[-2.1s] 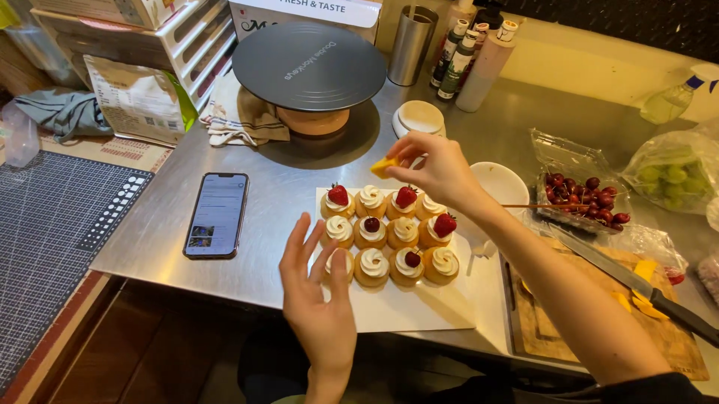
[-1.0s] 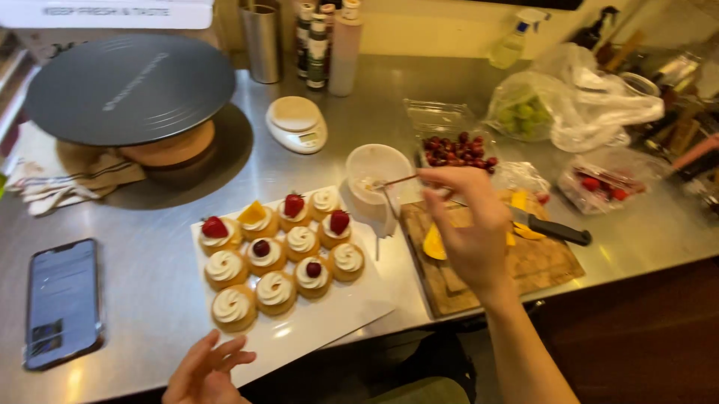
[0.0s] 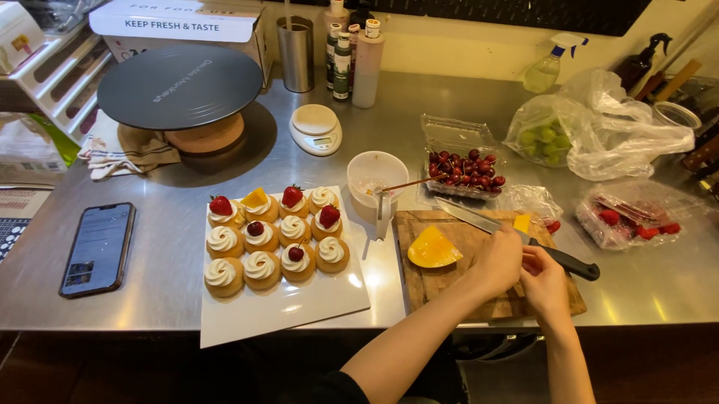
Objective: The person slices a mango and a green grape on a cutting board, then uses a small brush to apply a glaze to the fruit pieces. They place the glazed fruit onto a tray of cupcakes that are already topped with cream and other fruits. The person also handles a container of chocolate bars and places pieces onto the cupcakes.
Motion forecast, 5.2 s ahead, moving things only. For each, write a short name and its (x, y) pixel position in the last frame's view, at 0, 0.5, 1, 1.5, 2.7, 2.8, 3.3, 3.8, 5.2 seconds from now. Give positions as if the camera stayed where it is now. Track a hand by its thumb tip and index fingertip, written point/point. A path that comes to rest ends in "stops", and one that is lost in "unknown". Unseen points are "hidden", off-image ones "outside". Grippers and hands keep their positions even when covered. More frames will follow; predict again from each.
yellow mango piece: (447, 274) (404, 286) (288, 340) (285, 309) (266, 294) (262, 295) (260, 297) (265, 293) (247, 271)
small wooden-handled brush: (410, 184) (410, 184) (390, 171) (354, 284) (335, 318) (337, 317) (341, 314) (334, 353) (412, 189)
left hand: (509, 257)/(504, 238) (393, 280)/(412, 273) (265, 344)/(295, 320) (261, 314)/(290, 286) (262, 306)/(264, 281) (257, 305)/(261, 281) (253, 309)/(253, 280) (258, 307)/(260, 281) (243, 308)/(245, 288)
right hand: (508, 262)/(514, 247) (461, 203)/(476, 193) (401, 150)/(397, 165) (402, 262)/(385, 276) (374, 323)/(355, 324) (380, 319)/(363, 320) (382, 313)/(363, 317) (371, 379)/(356, 362) (258, 280)/(257, 266)

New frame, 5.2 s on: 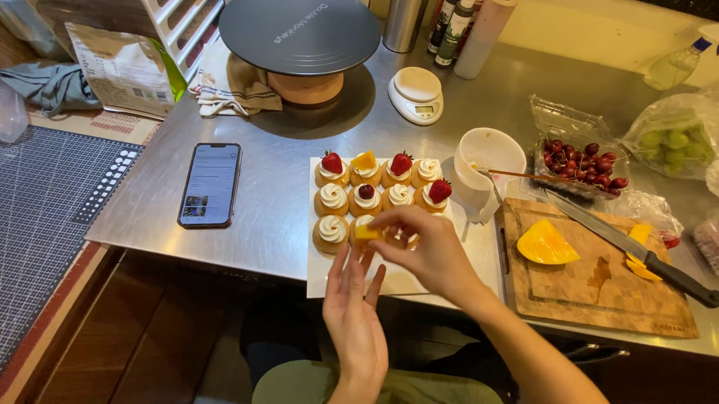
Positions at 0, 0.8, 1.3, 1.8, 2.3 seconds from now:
yellow mango piece: (367, 232) (439, 212) (433, 220) stops
left hand: (352, 268)/(345, 247) (272, 319)/(279, 299) (287, 319)/(295, 302) stops
right hand: (371, 243)/(372, 229) (444, 220)/(445, 209) (443, 227)/(439, 214) (445, 226)/(440, 214) (441, 228)/(435, 218)

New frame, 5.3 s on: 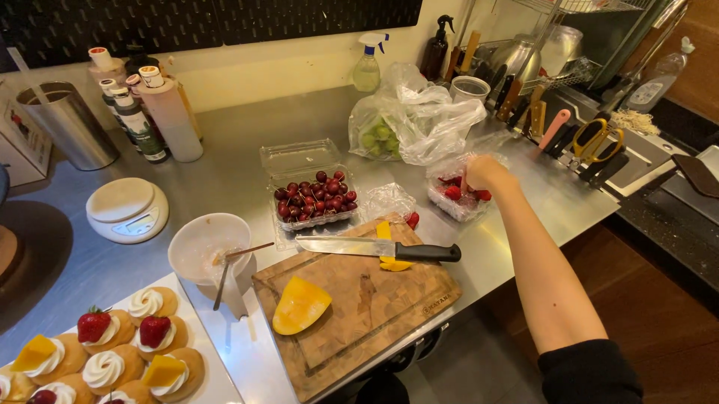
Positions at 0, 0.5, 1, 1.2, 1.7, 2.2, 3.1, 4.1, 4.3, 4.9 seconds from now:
small wooden-handled brush: (245, 251) (245, 251) (245, 251) (245, 251) (245, 251) (245, 251) (245, 251) (232, 233) (232, 242) outside
red strawberry: hidden hidden (428, 221) outside outside outside outside outside outside outside
right hand: (469, 182)/(469, 178) (442, 185)/(450, 168) (421, 238)/(427, 210) outside/(246, 401) outside outside (277, 245)/(294, 224) (266, 198)/(261, 210) (255, 211)/(253, 223) (205, 356)/(188, 365)

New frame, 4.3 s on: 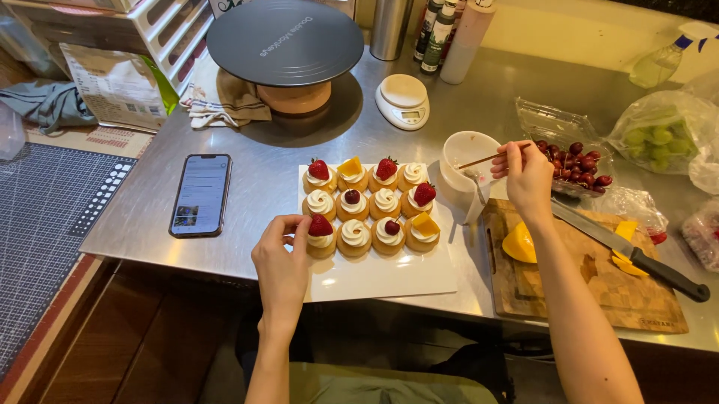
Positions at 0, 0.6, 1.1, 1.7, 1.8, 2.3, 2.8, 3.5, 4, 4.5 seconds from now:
small wooden-handled brush: (492, 157) (460, 223) (410, 250) (409, 263) (412, 262) (398, 268) (404, 240) (458, 242) (497, 247) (540, 170)
red strawberry: (319, 226) (318, 228) (314, 229) (313, 228) (313, 229) (307, 228) (309, 230) (306, 219) (315, 228) (315, 226)
right hand: (513, 143)/(500, 152) (507, 222)/(479, 221) (445, 250)/(427, 250) (436, 264)/(415, 265) (441, 273)/(433, 257) (427, 275)/(409, 269) (434, 242)/(418, 239) (493, 246)/(476, 244) (530, 256)/(516, 255) (574, 186)/(563, 179)

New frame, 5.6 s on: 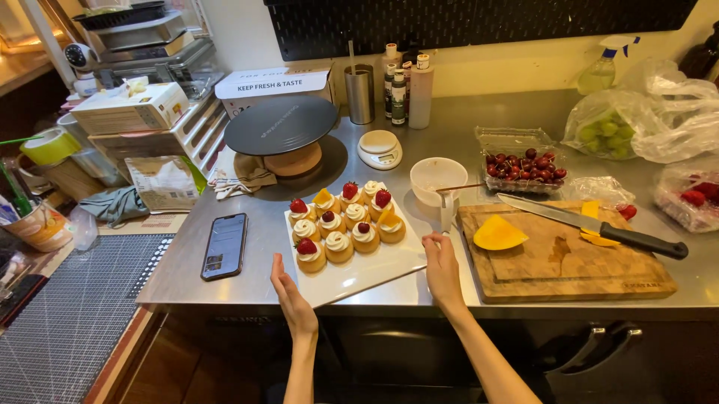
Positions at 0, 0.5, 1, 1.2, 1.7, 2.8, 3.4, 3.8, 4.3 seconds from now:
white tray of cupcakes: (351, 240) (341, 222) stops
left hand: (279, 276)/(276, 255) (281, 302)/(256, 273) (562, 207)/(561, 185) (653, 161)/(642, 168) outside outside outside outside outside
right hand: (429, 241)/(425, 240) (435, 285)/(436, 264) outside/(718, 214) outside/(711, 178) (697, 56)/(696, 37) outside outside outside outside

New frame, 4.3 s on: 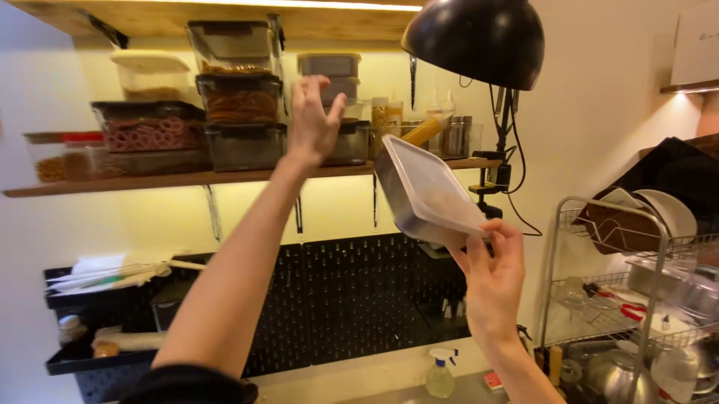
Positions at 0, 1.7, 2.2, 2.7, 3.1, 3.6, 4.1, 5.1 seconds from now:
metal container of chocolate bars: (331, 66) outside outside outside outside outside outside outside
translucent plastic lid: (329, 56) outside outside outside outside outside hidden hidden
left hand: (343, 94)/(331, 85) outside unknown
right hand: (473, 237)/(479, 230) outside outside outside outside outside outside outside

